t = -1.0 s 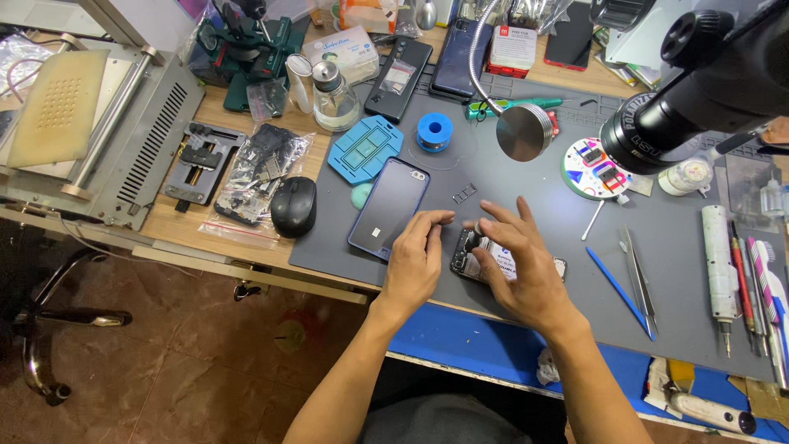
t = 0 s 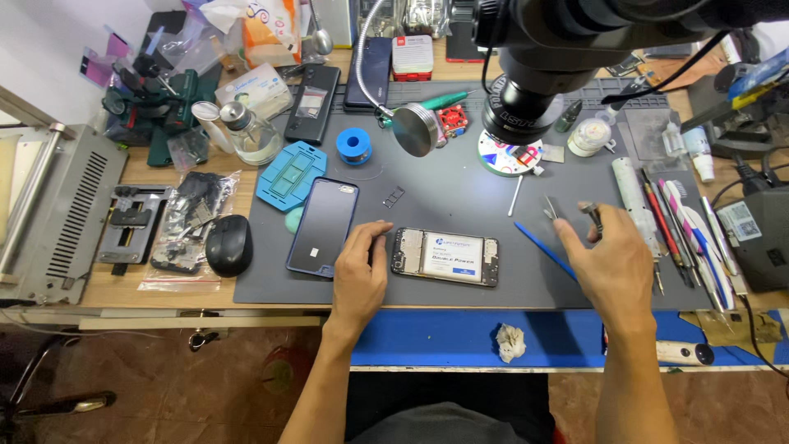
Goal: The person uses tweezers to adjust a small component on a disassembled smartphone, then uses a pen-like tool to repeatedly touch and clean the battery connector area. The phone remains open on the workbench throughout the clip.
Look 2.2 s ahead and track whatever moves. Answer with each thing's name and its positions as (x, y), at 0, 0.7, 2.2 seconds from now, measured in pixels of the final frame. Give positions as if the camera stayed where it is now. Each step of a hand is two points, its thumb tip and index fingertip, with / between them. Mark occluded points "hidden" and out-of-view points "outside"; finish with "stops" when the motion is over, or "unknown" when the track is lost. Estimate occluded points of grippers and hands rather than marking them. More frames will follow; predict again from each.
metal tweezers: (558, 222) (605, 216) (590, 222)
small dark pen-like screwdriver: (595, 220) (621, 236) (574, 241)
left hand: (378, 241)/(391, 226) (386, 244)/(392, 229) (369, 232)/(375, 215)
right hand: (562, 225)/(582, 213) (603, 229)/(620, 230) (567, 244)/(568, 226)

